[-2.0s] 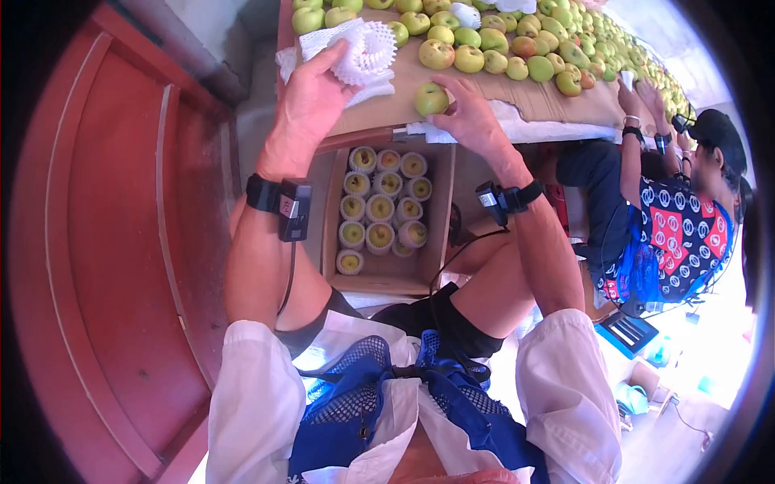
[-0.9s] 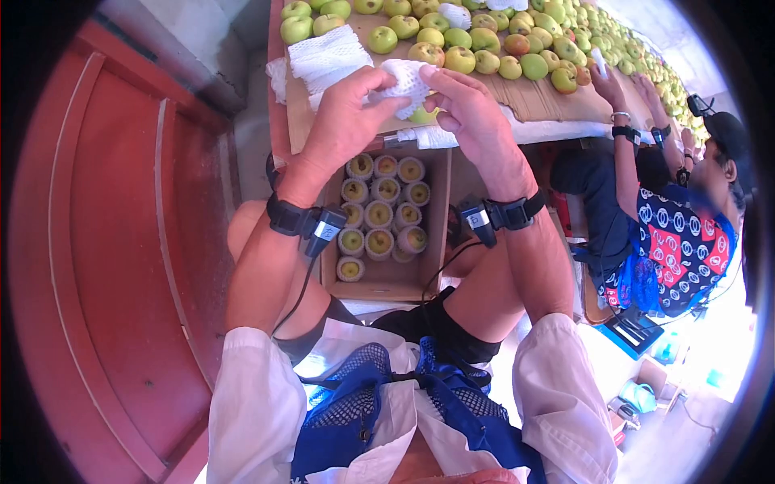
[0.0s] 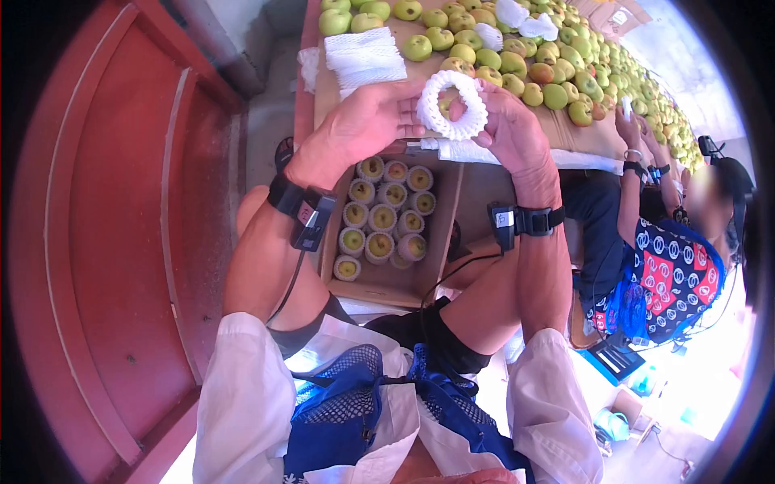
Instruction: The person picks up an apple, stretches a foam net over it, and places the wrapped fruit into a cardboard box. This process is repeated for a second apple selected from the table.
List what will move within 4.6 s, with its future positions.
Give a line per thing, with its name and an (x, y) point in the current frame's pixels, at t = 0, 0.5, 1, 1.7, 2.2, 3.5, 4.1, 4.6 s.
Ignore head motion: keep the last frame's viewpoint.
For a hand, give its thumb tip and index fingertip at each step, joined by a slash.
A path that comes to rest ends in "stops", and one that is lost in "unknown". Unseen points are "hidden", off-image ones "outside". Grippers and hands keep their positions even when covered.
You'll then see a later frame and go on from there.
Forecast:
green apple: (447, 125) (447, 125) (447, 125) (447, 126) (443, 123) (441, 118) (436, 116) (423, 123)
white foam net: (452, 105) (451, 111) (450, 131) (447, 129) (442, 128) (439, 123) (434, 122) (423, 127)
left hand: (416, 82)/(432, 79) (419, 87)/(429, 76) (430, 109)/(441, 103) (427, 110)/(427, 118) (422, 110)/(421, 114) (414, 103)/(414, 99) (402, 99)/(414, 106) (411, 116)/(416, 101)
right hand: (481, 93)/(465, 88) (480, 100)/(468, 101) (476, 112)/(471, 123) (461, 108)/(462, 113) (461, 113)/(459, 115) (457, 115)/(447, 124) (457, 112)/(437, 115) (437, 140)/(432, 112)

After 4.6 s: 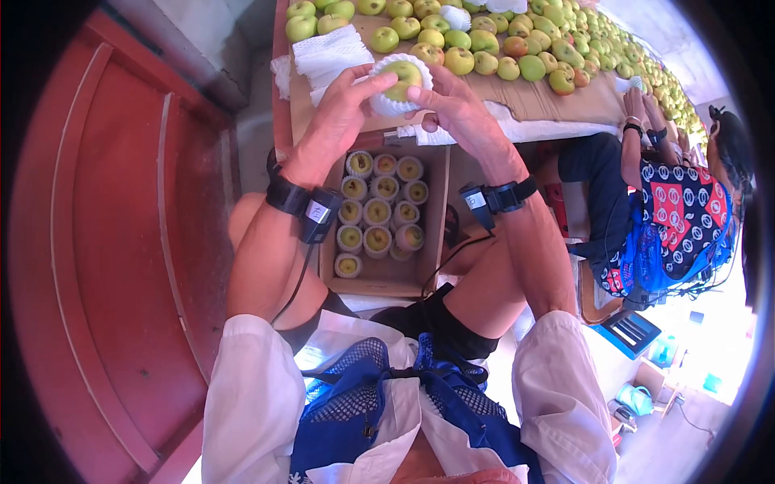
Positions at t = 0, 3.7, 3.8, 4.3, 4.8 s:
green apple: (400, 82) hidden hidden (379, 265) (379, 265)
white foam net: (400, 86) hidden hidden (379, 265) (379, 265)
white foam net: (343, 91) (343, 91) (343, 91) (343, 91) (362, 87)

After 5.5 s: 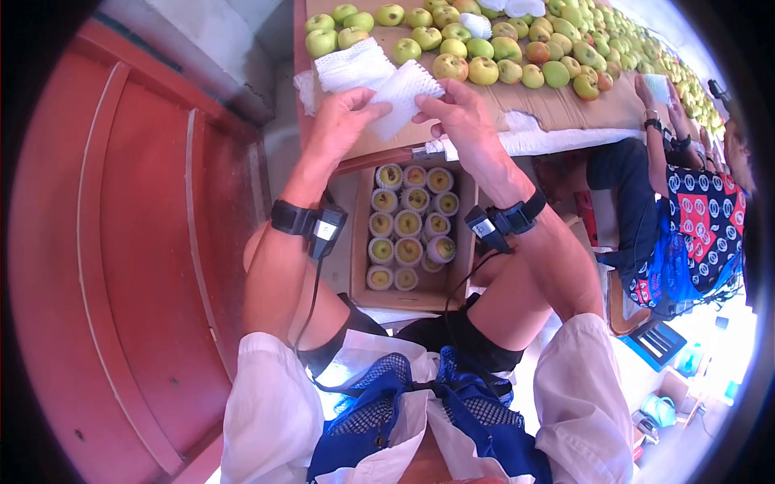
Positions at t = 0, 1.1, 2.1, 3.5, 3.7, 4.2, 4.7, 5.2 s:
white foam net: (402, 98) (389, 115) (406, 129) (401, 125) (403, 128) (414, 114) (415, 126) (413, 130)
left hand: (388, 105)/(391, 100) (385, 106)/(388, 98) (388, 105)/(405, 100) (387, 110)/(379, 103) (385, 112)/(381, 105) (371, 96)/(392, 93) (381, 104)/(400, 99) (377, 105)/(395, 96)

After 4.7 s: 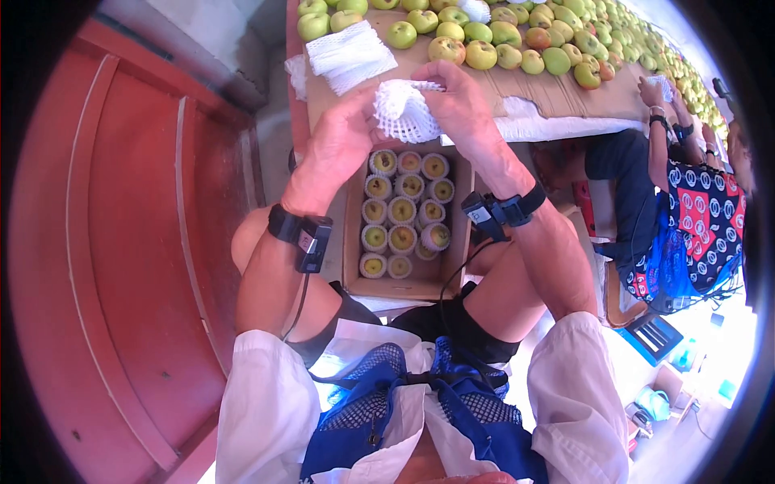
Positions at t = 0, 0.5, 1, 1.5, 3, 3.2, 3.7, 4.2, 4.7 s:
white foam net: (407, 110) (404, 114) (390, 94) (399, 100) (394, 99) (384, 97) (382, 105) (390, 108) (361, 92)
left hand: (371, 88)/(391, 82) (366, 88)/(386, 79) (350, 79)/(367, 65) (363, 86)/(370, 70) (356, 79)/(369, 64) (347, 76)/(365, 60) (352, 81)/(372, 67) (349, 82)/(374, 71) (332, 82)/(333, 76)
right hand: (418, 92)/(414, 79) (416, 89)/(403, 88) (417, 82)/(398, 94) (411, 94)/(407, 97) (409, 112)/(418, 92) (397, 116)/(405, 96) (416, 86)/(399, 97) (422, 84)/(402, 88) (409, 84)/(403, 86)

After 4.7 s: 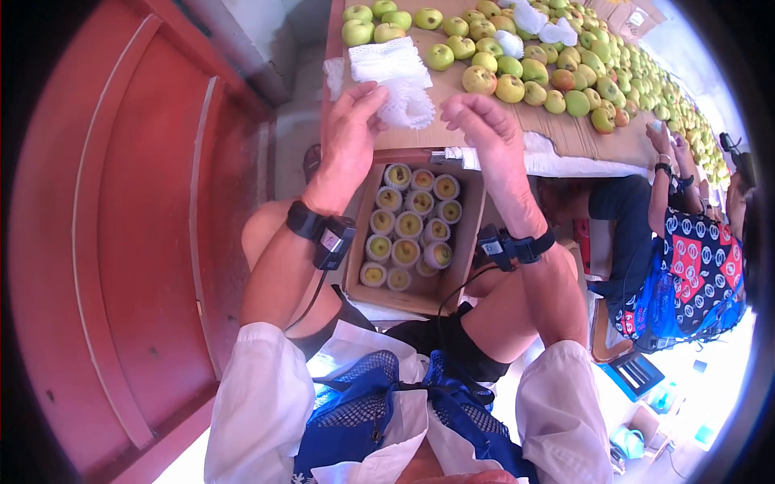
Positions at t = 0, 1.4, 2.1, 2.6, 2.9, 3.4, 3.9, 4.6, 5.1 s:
white foam net: (404, 105) (365, 89) (368, 90) (370, 92) (369, 93) (366, 91) (375, 93) (380, 90) (383, 92)
small crumpled white foam net: hidden (478, 301) (478, 301) (463, 308) (513, 311) hidden hidden hidden hidden
left hand: (380, 90)/(380, 84) (345, 82)/(353, 75) (351, 86)/(364, 79) (351, 85)/(362, 79) (349, 86)/(360, 79) (344, 87)/(356, 79) (354, 85)/(367, 80) (348, 79)/(359, 72) (353, 76)/(360, 69)
right hand: (456, 108)/(448, 108) (518, 298)/(509, 293) (450, 317)/(457, 303) (445, 320)/(452, 311) (501, 332)/(499, 320) (504, 297)/(502, 286) (457, 259)/(458, 257) (465, 284)/(464, 285) (461, 287)/(461, 288)

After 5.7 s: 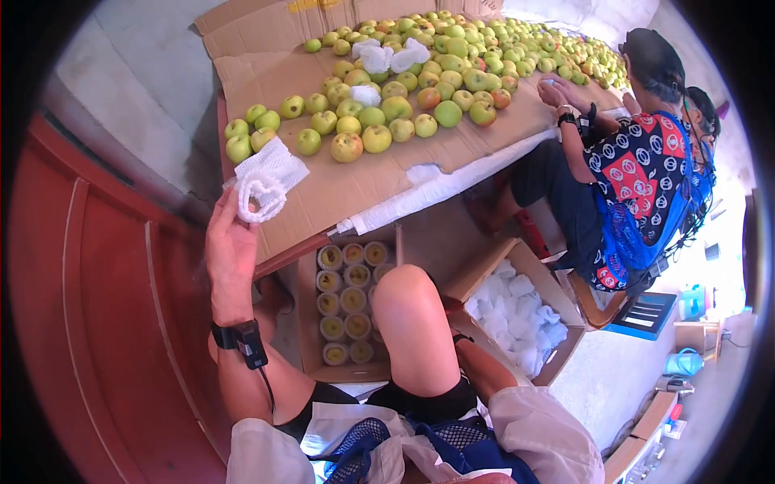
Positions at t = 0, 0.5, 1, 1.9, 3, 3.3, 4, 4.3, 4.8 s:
white foam net: (260, 196) (258, 205) (260, 199) (238, 196) (293, 173) (295, 178) (309, 207) (307, 213) (270, 201)
left hand: (230, 195)/(234, 184) (227, 203)/(230, 193) (230, 202)/(235, 189) (220, 200)/(220, 187) (281, 180)/(273, 172) (277, 179)/(271, 171) (268, 186)/(297, 184) (269, 197)/(296, 194) (235, 188)/(257, 182)
right hand: (430, 326)/(431, 326) (428, 335)/(430, 334) (435, 305)/(430, 301) (257, 204)/(259, 203) (307, 160)/(308, 162) (308, 160)/(307, 167) (313, 179)/(305, 185) (309, 186)/(301, 193) (326, 153)/(324, 155)

